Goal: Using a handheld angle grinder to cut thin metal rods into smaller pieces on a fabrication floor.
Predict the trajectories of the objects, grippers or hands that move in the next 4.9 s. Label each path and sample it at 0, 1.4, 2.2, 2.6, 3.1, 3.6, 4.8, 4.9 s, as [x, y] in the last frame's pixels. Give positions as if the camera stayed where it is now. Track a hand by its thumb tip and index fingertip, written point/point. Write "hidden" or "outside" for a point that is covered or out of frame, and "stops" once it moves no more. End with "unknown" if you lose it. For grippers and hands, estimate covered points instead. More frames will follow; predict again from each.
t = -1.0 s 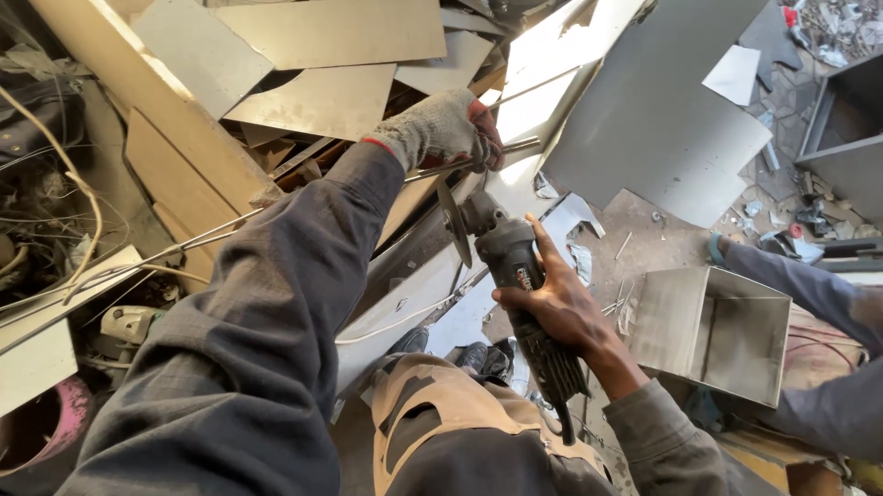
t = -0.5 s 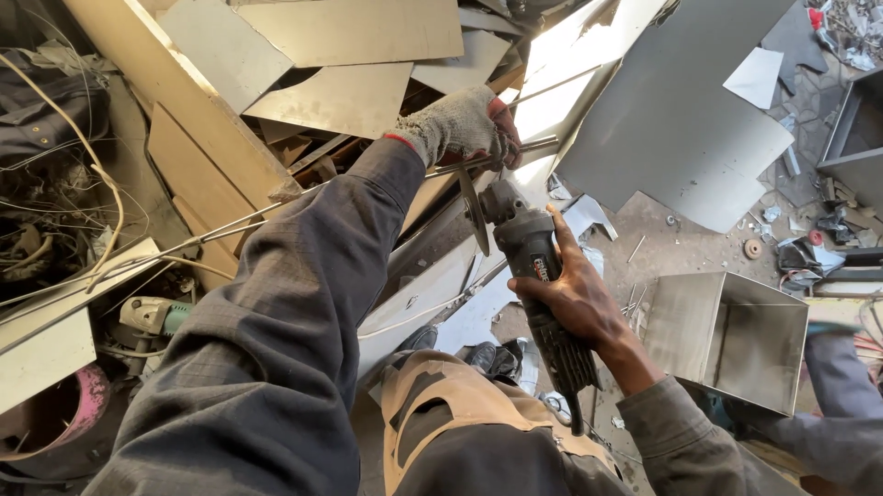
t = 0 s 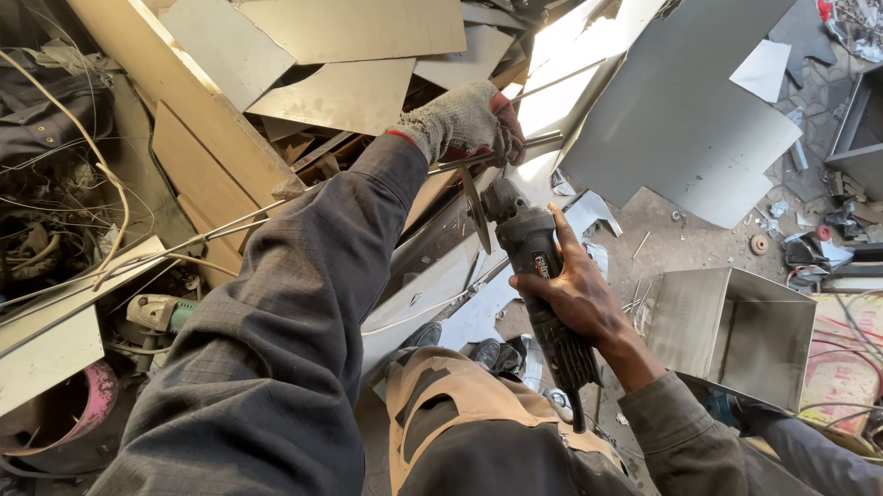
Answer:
black angle grinder: [537, 267] [518, 275] [515, 298] [511, 286] [510, 283] [512, 273] stops
long thin metal rod: [241, 229] [243, 227] [266, 234] [261, 235] [264, 230] [278, 226] [290, 224] [291, 223]
short metal rod pieces: [505, 152] [462, 149] [388, 166] [386, 167] [386, 163] stops
left hand: [506, 148]/[519, 149] [488, 138]/[513, 132] [389, 191]/[378, 187] [389, 180]/[373, 186] [379, 181]/[369, 182] [388, 184]/[382, 174] [388, 176]/[383, 170] [385, 172]/[378, 165]
right hand: [517, 277]/[558, 202] [492, 290]/[542, 207] [490, 308]/[535, 225] [488, 298]/[532, 214] [490, 294]/[534, 214] [492, 286]/[533, 207] [502, 283]/[545, 202] [501, 281]/[543, 202]

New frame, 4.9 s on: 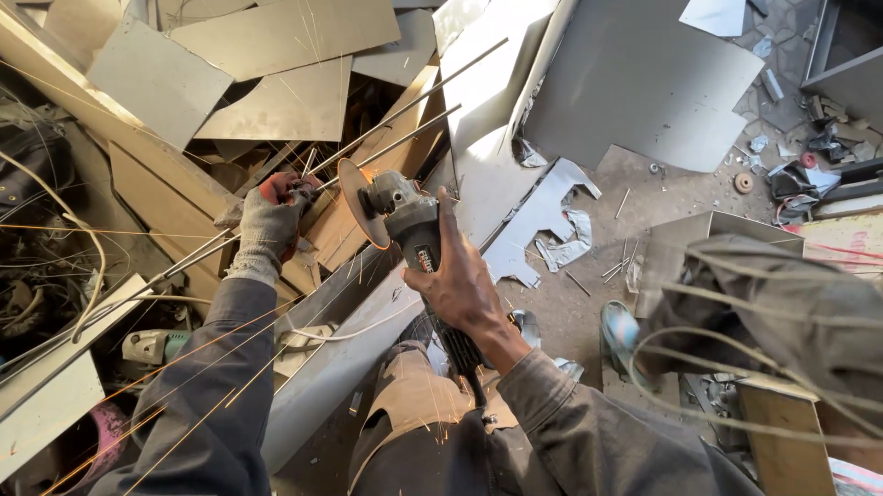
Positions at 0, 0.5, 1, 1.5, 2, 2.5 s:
black angle grinder: [422, 258] [420, 254] [428, 257] [443, 256] [540, 273] [595, 294]
long thin metal rod: [218, 247] [217, 248] [219, 248] [220, 247] [244, 241] [317, 202]
short metal rod pieces: [306, 167] [302, 166] [306, 166] [307, 165] [406, 124] [438, 154]
left hand: [306, 181]/[299, 174] [313, 183]/[305, 180] [307, 192]/[299, 184] [307, 185]/[302, 179] [396, 146]/[396, 134] [409, 149]/[432, 156]
right hand: [406, 272]/[439, 188] [404, 273]/[437, 184] [414, 271]/[442, 185] [427, 270]/[453, 182] [512, 275]/[569, 212] [572, 288]/[606, 244]

